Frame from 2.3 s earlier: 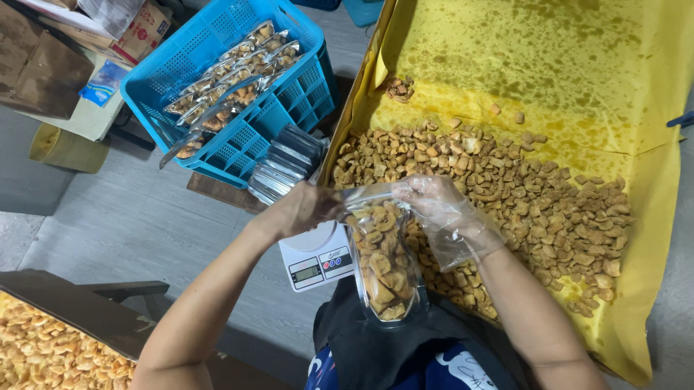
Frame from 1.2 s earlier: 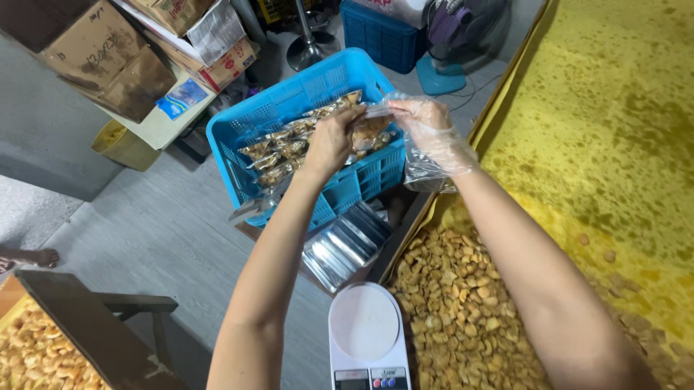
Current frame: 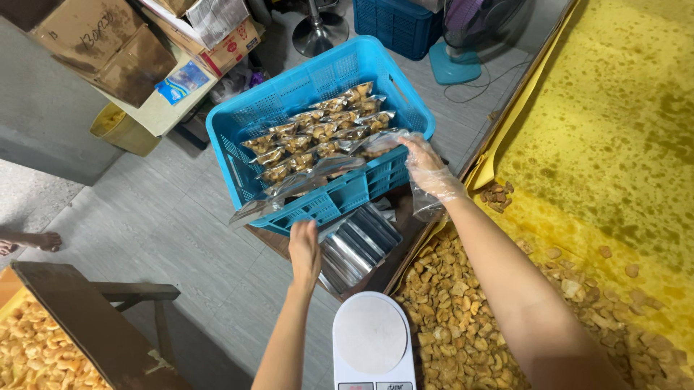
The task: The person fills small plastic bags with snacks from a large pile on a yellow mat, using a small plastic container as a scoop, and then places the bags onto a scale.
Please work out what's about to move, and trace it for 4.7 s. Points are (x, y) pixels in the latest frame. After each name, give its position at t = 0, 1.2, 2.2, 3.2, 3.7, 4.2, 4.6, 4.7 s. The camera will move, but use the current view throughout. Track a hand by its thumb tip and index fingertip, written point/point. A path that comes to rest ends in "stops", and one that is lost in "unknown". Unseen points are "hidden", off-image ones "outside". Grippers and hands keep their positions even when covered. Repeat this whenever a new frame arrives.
clear zip pouch of snacks: (380, 145) (409, 123) (418, 125) stops
silver-backed clear zip pouch: hidden hidden hidden (327, 275) (334, 259) (531, 329) (576, 355) (576, 361)
left hand: (315, 225)/(315, 226) (403, 129)/(403, 114) (384, 194)/(385, 183) (331, 276)/(336, 283) (367, 287)/(368, 282) (539, 359)/(523, 353) (556, 366)/(561, 362) (557, 368)/(562, 364)
right hand: (410, 161)/(397, 138) (425, 129)/(407, 112) (405, 184)/(395, 166) (354, 274)/(344, 268) (408, 282)/(398, 267) (557, 366)/(541, 358) (582, 378)/(573, 371) (584, 382)/(575, 372)

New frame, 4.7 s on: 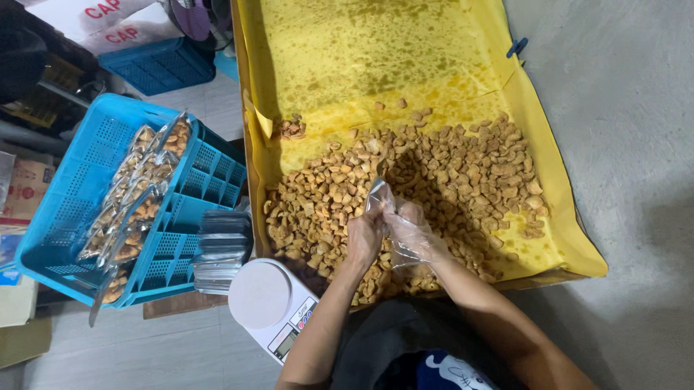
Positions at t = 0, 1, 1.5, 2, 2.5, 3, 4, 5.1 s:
silver-backed clear zip pouch: (380, 199) (369, 190) (377, 199) (369, 197) (390, 186) (382, 190) (309, 193) (369, 194)
left hand: (377, 214)/(382, 208) (346, 210)/(325, 184) (328, 206)/(328, 204) (331, 199)/(328, 191) (328, 192)/(335, 193) (339, 189)/(338, 182) (294, 210)/(292, 179) (360, 214)/(358, 178)
right hand: (385, 207)/(382, 207) (382, 205)/(375, 193) (433, 201)/(425, 192) (400, 214)/(391, 193) (452, 192)/(439, 177) (401, 208)/(395, 194) (350, 168)/(352, 134) (415, 161)/(405, 149)

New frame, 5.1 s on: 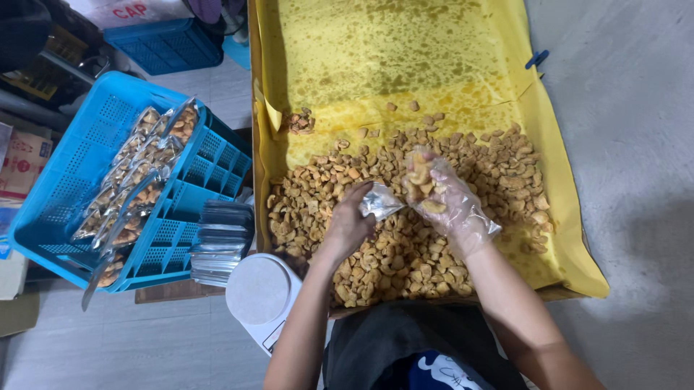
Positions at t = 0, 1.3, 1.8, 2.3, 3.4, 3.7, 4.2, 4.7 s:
silver-backed clear zip pouch: (380, 202) (378, 190) (345, 196) (350, 196) (401, 194) (395, 194) (316, 220) (325, 215)
left hand: (369, 222)/(369, 183) (370, 202)/(361, 170) (333, 213)/(322, 178) (337, 213)/(326, 179) (403, 211)/(394, 175) (390, 209)/(381, 175) (306, 240)/(291, 202) (315, 228)/(302, 190)
right hand: (431, 172)/(421, 159) (445, 180)/(445, 187) (397, 245)/(415, 210) (412, 262)/(407, 229) (430, 153)/(416, 145) (440, 139)/(423, 134) (355, 219)/(367, 177) (380, 236)/(375, 212)

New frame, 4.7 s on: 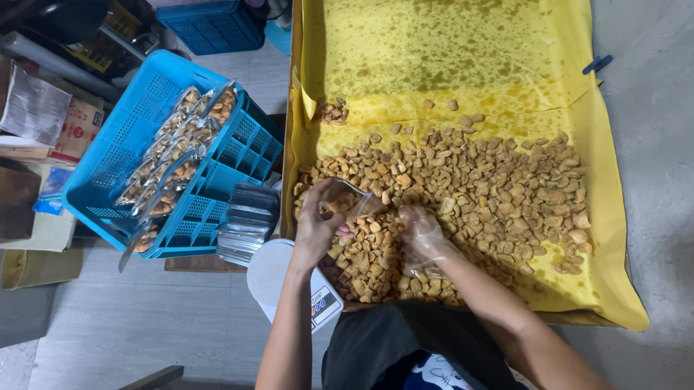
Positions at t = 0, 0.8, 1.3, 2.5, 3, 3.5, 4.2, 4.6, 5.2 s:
silver-backed clear zip pouch: (349, 204) (408, 192) (393, 196) (401, 188) (404, 190) (386, 193) (387, 194) (404, 191) (407, 192)
left hand: (339, 216)/(329, 177) (419, 212)/(405, 170) (381, 212)/(378, 170) (397, 206)/(391, 163) (405, 212)/(407, 166) (374, 202)/(373, 164) (380, 211)/(378, 167) (409, 211)/(404, 172) (400, 212)/(410, 172)
right hand: (401, 232)/(399, 207) (424, 166)/(420, 142) (448, 197)/(451, 179) (414, 169)/(405, 140) (418, 194)/(403, 172) (440, 221)/(439, 221) (429, 243)/(426, 234) (420, 189)/(413, 162) (427, 205)/(407, 184)

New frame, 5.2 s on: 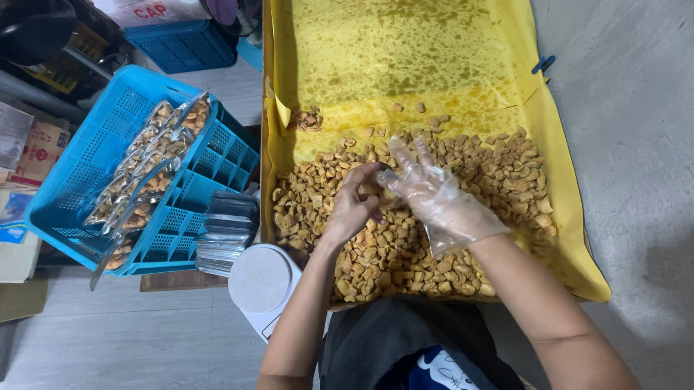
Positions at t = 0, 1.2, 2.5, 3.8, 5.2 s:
silver-backed clear zip pouch: (380, 186) (220, 292) (224, 287) (400, 156) (438, 161)
left hand: (374, 206)/(380, 167) (205, 306)/(186, 284) (222, 293)/(213, 288) (300, 165)/(306, 172) (345, 222)/(362, 212)
right hand: (399, 197)/(378, 178) (369, 225)/(351, 220) (377, 226)/(365, 220) (413, 176)/(398, 157) (453, 191)/(444, 173)

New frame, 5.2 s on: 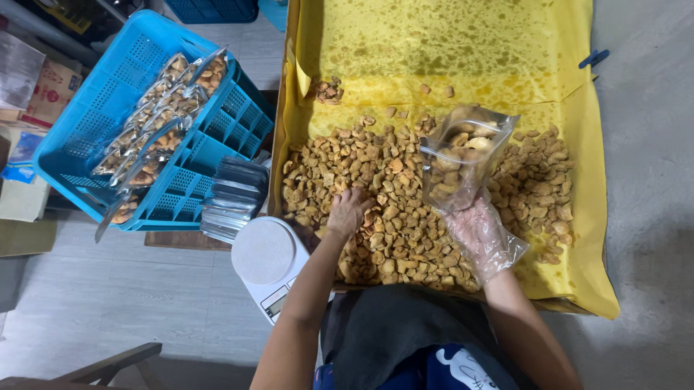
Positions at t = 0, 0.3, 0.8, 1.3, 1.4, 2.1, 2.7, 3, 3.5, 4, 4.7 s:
silver-backed clear zip pouch: (464, 158) (468, 156) (409, 163) (390, 163) (385, 158) (350, 254) (352, 272) (357, 271) (358, 261) (298, 180) (115, 47)
left hand: (354, 207)/(373, 199) (365, 203)/(370, 188) (391, 163)/(431, 143) (390, 159)/(396, 125) (384, 153)/(374, 136) (349, 184)/(336, 179) (348, 204)/(350, 196) (356, 220)/(351, 207) (277, 222)/(279, 211) (257, 153)/(267, 147) (85, 39)/(84, 22)
right hand: (475, 192)/(468, 172) (480, 187)/(470, 172) (448, 174)/(419, 166) (423, 177)/(409, 162) (419, 178)/(398, 163) (461, 248)/(390, 218) (362, 219)/(352, 210) (375, 206)/(366, 199) (375, 201)/(369, 201) (303, 129)/(290, 123) (126, 15)/(118, 13)

